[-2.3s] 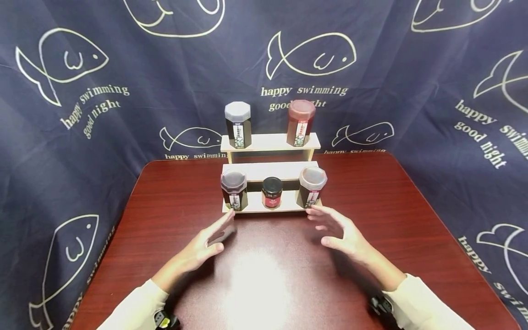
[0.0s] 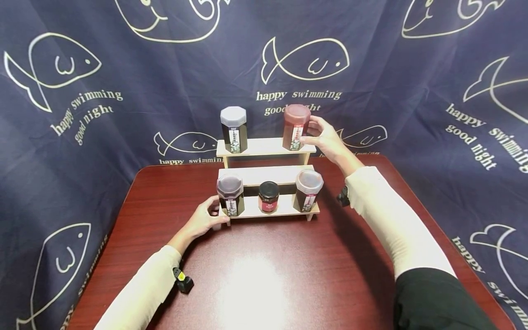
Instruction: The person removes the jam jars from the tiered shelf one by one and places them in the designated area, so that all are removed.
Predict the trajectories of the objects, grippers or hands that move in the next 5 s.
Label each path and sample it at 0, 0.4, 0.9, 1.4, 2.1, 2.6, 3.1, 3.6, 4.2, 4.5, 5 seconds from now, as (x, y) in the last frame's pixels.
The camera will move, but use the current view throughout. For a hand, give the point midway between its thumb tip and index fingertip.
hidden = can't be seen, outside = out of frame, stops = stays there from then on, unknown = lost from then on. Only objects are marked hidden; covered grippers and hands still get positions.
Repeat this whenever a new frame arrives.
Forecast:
red octagonal jam jar: (295, 127) (295, 127) (295, 127) (305, 125) (343, 129) (344, 144) (341, 160) (337, 170) (335, 173) stops
right hand: (308, 128) (299, 128) (298, 128) (309, 125) (347, 127) (349, 144) (346, 160) (343, 170) (341, 173) stops

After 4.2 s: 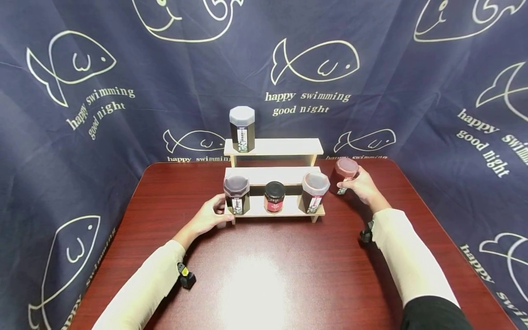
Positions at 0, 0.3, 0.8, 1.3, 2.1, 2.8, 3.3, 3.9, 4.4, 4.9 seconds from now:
right hand: (348, 176) (347, 177) (347, 178) (358, 152) (312, 116) (272, 119) (255, 124) (247, 129) stops

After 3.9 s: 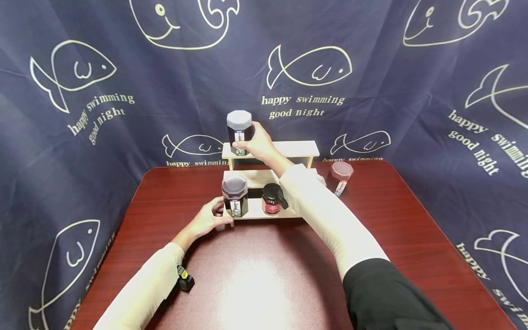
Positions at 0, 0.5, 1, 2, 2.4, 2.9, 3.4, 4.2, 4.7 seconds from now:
dark jam jar with pale blue lid: (240, 133) (240, 133) (240, 133) (246, 129) (268, 129) (297, 126) (321, 128) (362, 136) (377, 146)
right hand: (244, 133) (244, 133) (244, 134) (250, 130) (270, 132) (299, 128) (324, 128) (364, 138) (379, 148)

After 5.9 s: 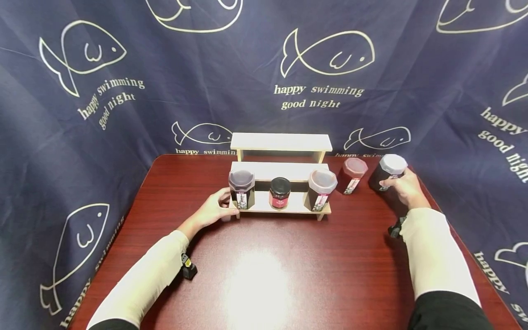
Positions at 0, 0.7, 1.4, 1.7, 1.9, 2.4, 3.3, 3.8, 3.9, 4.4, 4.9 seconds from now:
dark jam jar with pale pink lid: (320, 191) (320, 191) (320, 191) (320, 191) (320, 191) (320, 191) (320, 191) (320, 191) (320, 190) (324, 190) (345, 190)
right hand: (391, 175) (389, 178) (391, 177) (409, 161) (399, 165) (349, 187) (329, 191) (324, 192) (324, 191) (328, 190) (352, 191)

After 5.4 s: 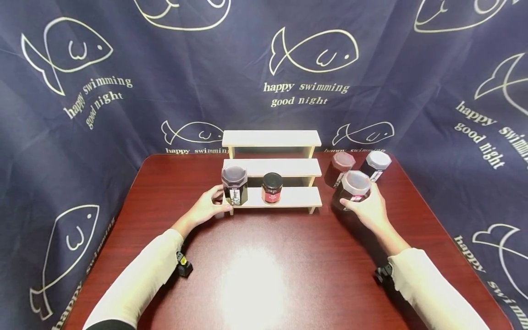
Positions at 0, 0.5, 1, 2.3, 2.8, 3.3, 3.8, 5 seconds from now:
small red jar with black lid: (271, 188) (271, 188) (271, 188) (271, 188) (271, 188) (272, 187) (273, 187) (295, 179)
right hand: (358, 189) (359, 198) (359, 199) (310, 183) (283, 190) (275, 189) (276, 186) (298, 179)

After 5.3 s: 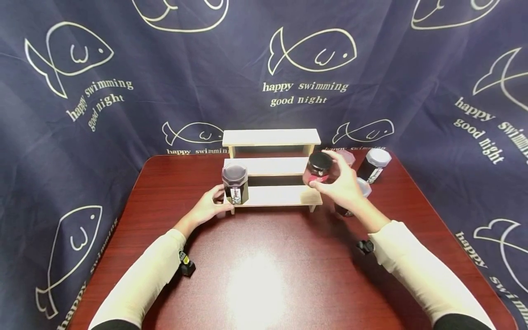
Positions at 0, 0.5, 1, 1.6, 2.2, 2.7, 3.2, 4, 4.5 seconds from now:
small red jar with black lid: (318, 170) (356, 162) (391, 167) (389, 191) (386, 194) stops
right hand: (322, 168) (362, 161) (396, 166) (393, 189) (392, 193) (392, 192) (398, 173) (330, 161) (285, 173)

